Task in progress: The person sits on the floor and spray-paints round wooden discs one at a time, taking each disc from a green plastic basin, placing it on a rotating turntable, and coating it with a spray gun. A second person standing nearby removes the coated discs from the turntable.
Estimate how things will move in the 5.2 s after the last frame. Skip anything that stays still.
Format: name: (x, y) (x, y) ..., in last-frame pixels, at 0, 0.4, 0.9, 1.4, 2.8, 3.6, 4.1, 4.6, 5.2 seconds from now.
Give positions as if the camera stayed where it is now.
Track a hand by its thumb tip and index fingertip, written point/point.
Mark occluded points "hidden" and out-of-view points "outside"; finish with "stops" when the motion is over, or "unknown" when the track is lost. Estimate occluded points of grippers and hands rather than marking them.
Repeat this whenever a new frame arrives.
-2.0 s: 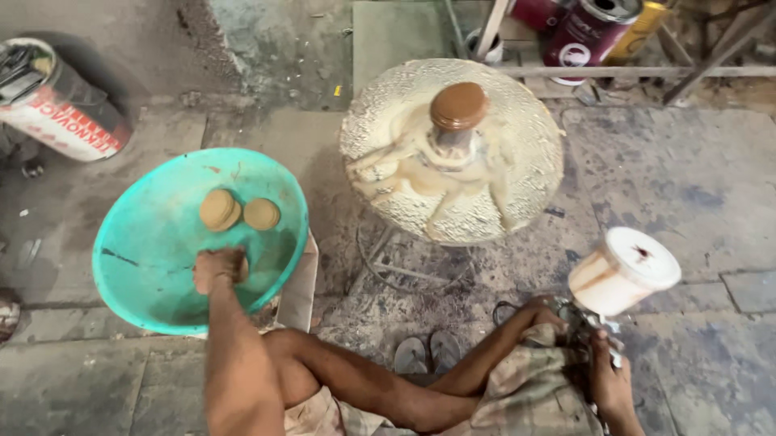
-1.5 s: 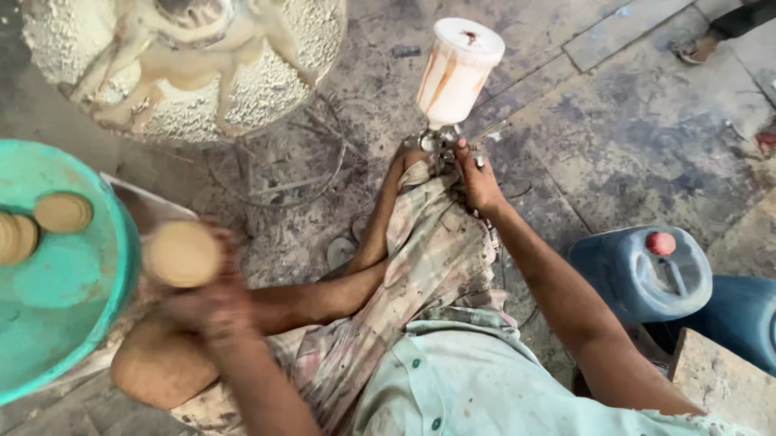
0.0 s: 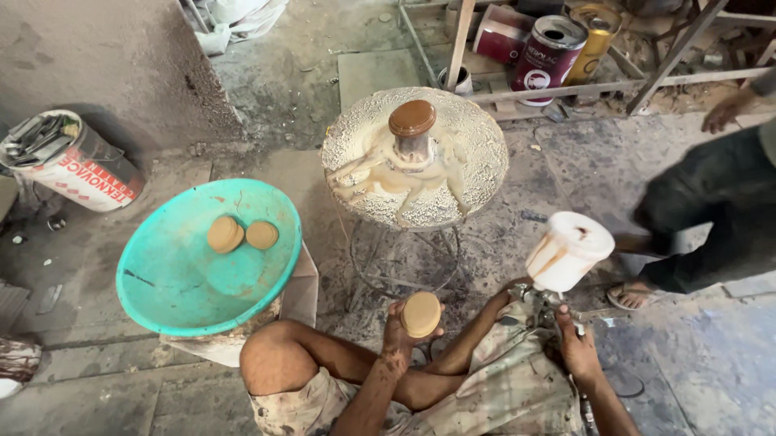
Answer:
spray gun with white cup: (552, 281) (550, 279) (552, 284) (554, 284) (723, 214) (701, 188) (680, 176) (659, 143) (651, 136)
round wooden disc: (421, 314) (401, 303) (361, 215) (387, 134) (409, 118) stops
left hand: (403, 294)/(425, 294) (380, 297)/(390, 286) (358, 233)/(337, 209) (382, 139)/(360, 126) (495, 267)/(469, 230) (454, 281)/(434, 242) (416, 253)/(392, 218) (468, 277)/(457, 232) (440, 258)/(418, 225)
right hand: (560, 303)/(555, 309) (562, 302)/(557, 305) (564, 307)/(553, 308) (563, 305)/(554, 314) (764, 260)/(691, 264) (733, 235)/(661, 253) (708, 222)/(648, 237) (685, 184)/(628, 177) (685, 151)/(638, 162)

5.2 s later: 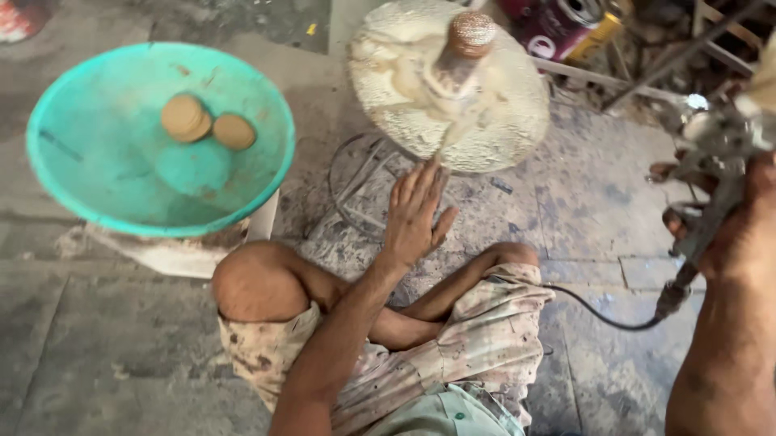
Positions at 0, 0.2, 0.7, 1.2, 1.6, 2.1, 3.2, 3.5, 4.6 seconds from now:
spray gun with white cup: (734, 139) (690, 166) (575, 258) (570, 263) (571, 264) (564, 280) (570, 290) (573, 291) (552, 288)
round wooden disc: (234, 131) (234, 131) (234, 131) (234, 131) (234, 131) (234, 131) (234, 131) (234, 130) (366, 50)
left hand: (456, 208)/(441, 168) (443, 190)/(417, 144) (500, 226)/(484, 175) (447, 219)/(444, 210) (305, 161)/(336, 141) (425, 75)/(381, 50) (231, 152)/(203, 127) (248, 140)/(213, 111) (355, 68)/(322, 16)
right hand: outside/(694, 161) (715, 201)/(655, 188) (580, 279)/(558, 281) (571, 284)/(555, 293) (571, 290)/(547, 285) (558, 302)/(532, 306) (541, 320)/(560, 304) (563, 312)/(545, 324) (547, 311)/(527, 316)

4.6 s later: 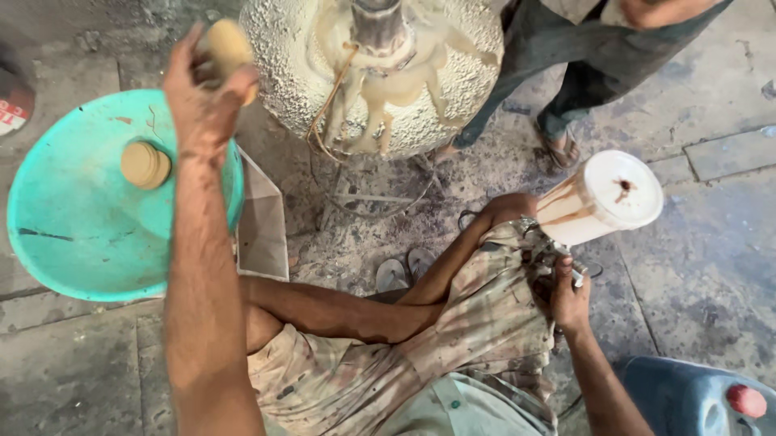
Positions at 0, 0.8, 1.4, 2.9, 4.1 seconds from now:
spray gun with white cup: (570, 230) (581, 227) (754, 175) outside (767, 136)
round wooden disc: (230, 58) outside stops
right hand: (567, 260)/(548, 266) (579, 259)/(575, 263) outside/(695, 190) outside/(708, 191) outside/(698, 198)

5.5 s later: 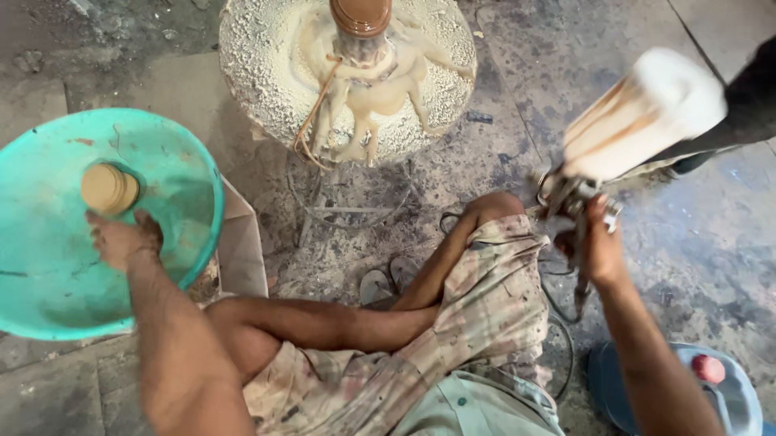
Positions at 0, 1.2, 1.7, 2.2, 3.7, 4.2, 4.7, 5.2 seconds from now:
spray gun with white cup: (600, 163) (552, 225) (537, 222) (538, 221) (771, 113) outside outside outside
round wooden disc: (103, 187) (107, 179) (107, 202) (267, 37) outside stops
left hand: (139, 193)/(62, 196) (131, 177)/(72, 175) (92, 180)/(73, 200) (252, 44)/(229, 25) (278, 137)/(258, 111) (369, 188)/(335, 152) (362, 185)/(321, 146) (387, 193)/(367, 156)
right hand: (603, 200)/(570, 205) (553, 251)/(536, 260) (545, 252)/(528, 260) (540, 242)/(527, 260) outside/(713, 138) outside/(726, 172) outside/(735, 153) outside/(721, 143)

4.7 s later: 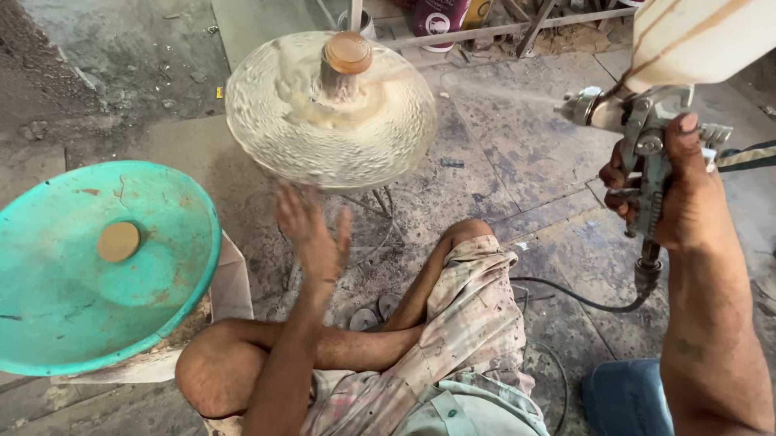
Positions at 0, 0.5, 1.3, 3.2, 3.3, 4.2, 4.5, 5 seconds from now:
spray gun with white cup: (655, 97) (638, 89) (629, 75) (525, 242) (527, 242) (503, 244) (510, 242) (535, 222)
round wooden disc: (119, 241) (119, 241) (119, 241) hidden hidden (264, 74) (332, 74) (331, 57)
left hand: (346, 210)/(310, 178) (369, 218)/(350, 187) (333, 212)/(319, 189) unknown
right hand: (692, 125)/(633, 158) (680, 113)/(619, 149) (662, 101)/(592, 110) (523, 260)/(517, 265) (522, 260)/(519, 266) (504, 260)/(498, 271) (506, 260)/(498, 276) (539, 251)/(520, 264)

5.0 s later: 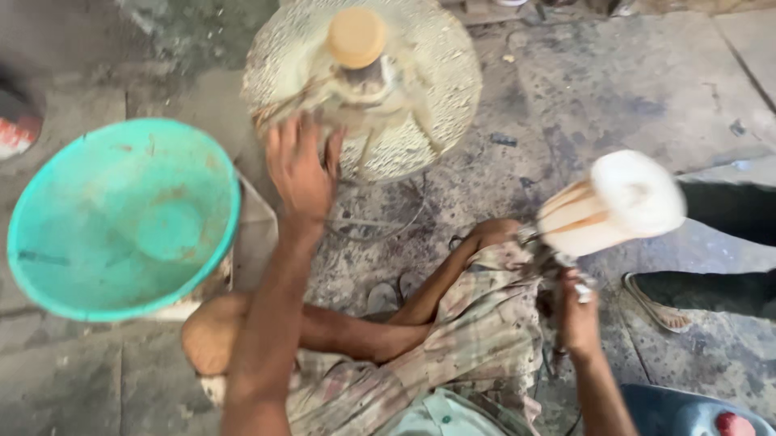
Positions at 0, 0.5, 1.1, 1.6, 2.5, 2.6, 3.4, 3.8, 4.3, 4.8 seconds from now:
spray gun with white cup: (576, 236) (679, 187) (729, 170) (708, 142) (661, 127) (663, 114) (442, 211) (409, 282) (430, 238) (373, 224)
paint-crusted round turntable: (363, 87) (359, 86) (359, 88) (357, 89) (354, 87) (355, 88) (339, 107) stops
left hand: (342, 129)/(318, 106) (368, 207)/(352, 180) (338, 187)/(304, 156) (419, 228)/(398, 181) (401, 213)/(386, 180) (403, 214)/(388, 181) (235, 216)/(194, 200) (202, 214)/(190, 198) (243, 199)/(236, 190) (221, 211)/(216, 203)
right hand: (573, 271)/(550, 279) (715, 242)/(641, 204) (758, 227)/(662, 222) (736, 198)/(645, 199) (696, 186)/(607, 159) (696, 171)/(604, 142) (477, 259)/(466, 225) (438, 278)/(422, 260) (457, 228)/(439, 221) (410, 204)/(404, 197)

